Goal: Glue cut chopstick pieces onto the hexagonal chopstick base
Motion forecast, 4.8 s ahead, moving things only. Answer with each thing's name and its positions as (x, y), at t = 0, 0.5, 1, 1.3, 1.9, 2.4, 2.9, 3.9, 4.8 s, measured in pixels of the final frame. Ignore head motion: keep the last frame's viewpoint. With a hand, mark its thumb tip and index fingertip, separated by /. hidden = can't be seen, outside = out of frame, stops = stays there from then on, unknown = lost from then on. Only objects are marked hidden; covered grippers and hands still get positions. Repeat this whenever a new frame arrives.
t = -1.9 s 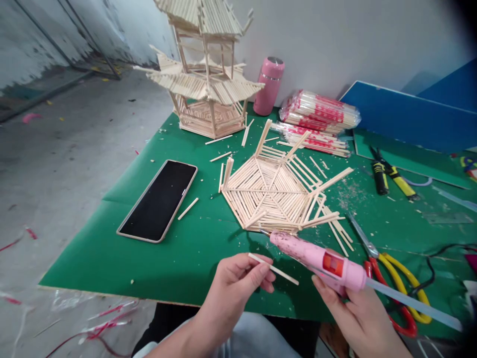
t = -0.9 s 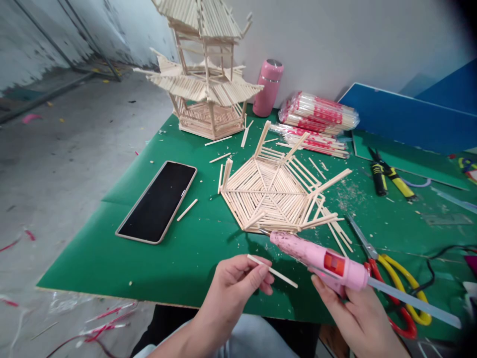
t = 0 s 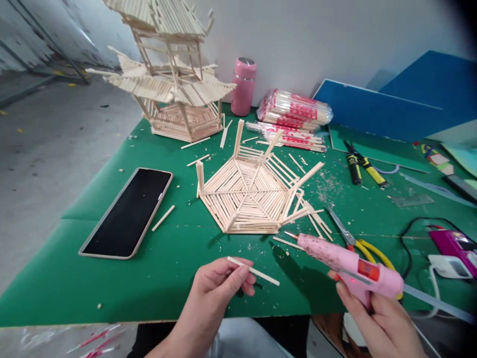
pink hot glue gun: (353, 268) (343, 262) (342, 260) (345, 262) (345, 260) (338, 260) (345, 261) (334, 271) (324, 270)
short cut chopstick piece: (253, 271) (253, 271) (253, 270) (252, 271) (253, 270) (252, 271) (253, 271) (269, 275) (268, 278)
left hand: (234, 268)/(239, 272) (233, 266)/(239, 271) (233, 267)/(239, 272) (232, 267)/(238, 271) (232, 267)/(238, 272) (231, 268)/(237, 273) (232, 268)/(238, 271) (252, 269)/(256, 288) (252, 272)/(257, 291)
right hand: (325, 294)/(321, 276) (318, 286)/(316, 271) (317, 287)/(314, 272) (318, 287)/(314, 271) (319, 284)/(316, 272) (315, 288)/(311, 273) (317, 285)/(313, 270) (312, 303)/(302, 287) (303, 302)/(295, 281)

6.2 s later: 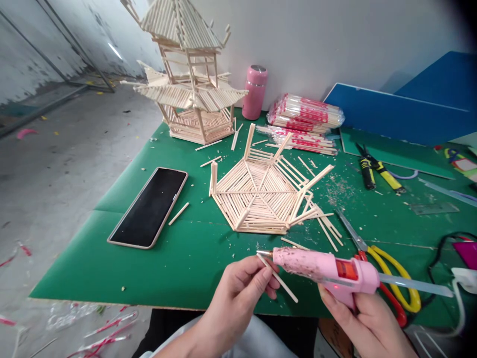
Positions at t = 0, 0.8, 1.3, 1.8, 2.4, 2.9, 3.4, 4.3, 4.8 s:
pink hot glue gun: (329, 270) (327, 269) (354, 274) (344, 279) (345, 279) (369, 267) (377, 199) (367, 203) (367, 203)
short cut chopstick piece: (278, 277) (276, 276) (245, 253) (242, 252) (242, 250) (255, 261) (262, 272) (263, 251) (240, 249)
hexagonal chopstick base: (258, 193) (258, 193) (258, 193) (258, 193) (258, 193) (258, 193) (258, 193) (259, 195) (250, 200)
left hand: (260, 269)/(265, 289) (258, 268)/(264, 287) (223, 253)/(231, 255) (220, 251)/(227, 252) (220, 251)/(226, 250) (235, 257)/(241, 261) (241, 267)/(245, 269) (241, 249)/(246, 252) (220, 249)/(224, 254)
right hand: (309, 301)/(302, 280) (306, 299)/(299, 279) (324, 307)/(315, 285) (318, 307)/(309, 292) (321, 310)/(313, 294) (342, 293)/(332, 275) (364, 207)/(361, 209) (272, 231)/(270, 226) (254, 246)/(250, 242)

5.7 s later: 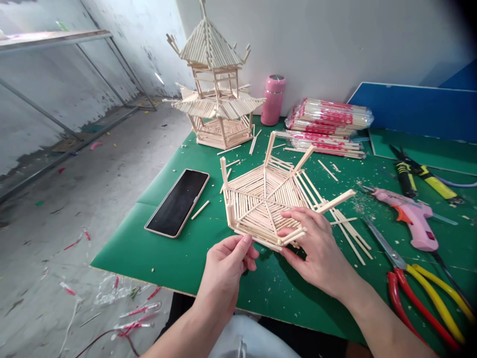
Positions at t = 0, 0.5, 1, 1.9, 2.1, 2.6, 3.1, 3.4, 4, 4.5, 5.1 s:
right hand: (269, 246)/(266, 238) (269, 246)/(266, 238) (269, 245)/(267, 239) (269, 245)/(266, 238) (268, 245)/(266, 238) (269, 246)/(267, 239) (262, 252)/(266, 239) (262, 248)/(265, 241) (262, 248)/(265, 241) (263, 248)/(264, 238) (256, 244)/(260, 236)

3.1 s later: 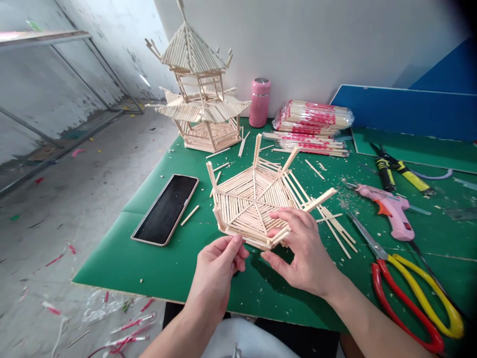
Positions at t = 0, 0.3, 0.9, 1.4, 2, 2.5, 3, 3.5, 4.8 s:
left hand: (229, 236)/(230, 250) (229, 236)/(230, 250) (229, 236)/(230, 248) (230, 236)/(230, 249) (229, 237)/(231, 248) (207, 244)/(203, 221) (217, 240)/(219, 224) (221, 246)/(222, 234) (221, 243)/(222, 236)
right hand: (252, 254)/(255, 240) (252, 250)/(255, 242) (251, 249)/(254, 242) (252, 249)/(253, 240) (245, 246)/(249, 238) (243, 249)/(248, 235) (255, 243)/(252, 240) (247, 258)/(254, 229) (246, 251)/(254, 243)

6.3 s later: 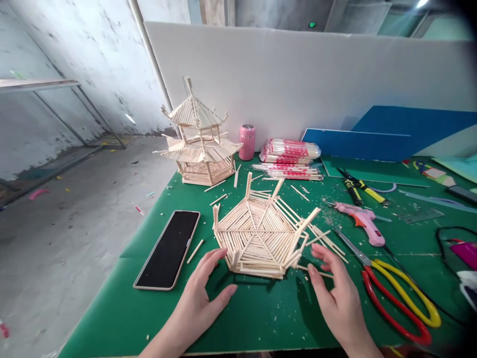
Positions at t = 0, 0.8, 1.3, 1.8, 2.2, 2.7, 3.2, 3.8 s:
short cut chopstick piece: (260, 267) (260, 267) (260, 267) (260, 267) (260, 267) (260, 267) (262, 251) (261, 251)
hexagonal chopstick base: (257, 233) (257, 233) (257, 233) (257, 233) (257, 233) (257, 233) (250, 219) (250, 219)
left hand: (214, 284)/(212, 251) (226, 281)/(224, 256) (219, 277)/(221, 268) (220, 276)/(222, 271) (231, 271)/(225, 249) (241, 261)/(240, 247) (240, 259)/(242, 250) (240, 258)/(245, 250)
right hand: (298, 270)/(299, 250) (288, 236)/(280, 222) (296, 235)/(292, 223) (298, 235)/(294, 225) (304, 235)/(300, 225) (269, 257)/(269, 235) (264, 254)/(266, 243) (265, 253)/(266, 245)

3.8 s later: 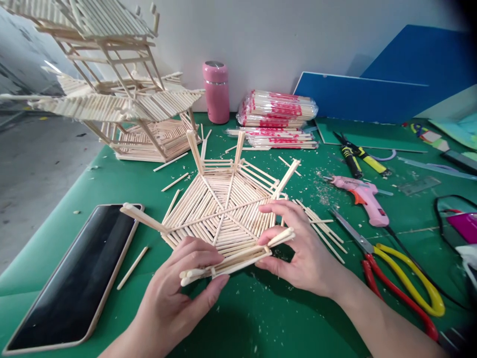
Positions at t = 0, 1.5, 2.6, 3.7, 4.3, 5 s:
hexagonal chopstick base: (224, 212) (227, 212) (224, 214) (227, 215) (227, 215) (230, 223)
left hand: (207, 276)/(213, 267) (217, 271)/(221, 264) (194, 272)/(205, 273) (196, 270)/(206, 270) (199, 276)/(206, 270) (180, 297)/(178, 263)
right hand: (246, 262)/(248, 248) (244, 264)/(247, 248) (245, 266)/(247, 251) (245, 266)/(249, 250) (245, 266)/(248, 249) (321, 231)/(320, 212)

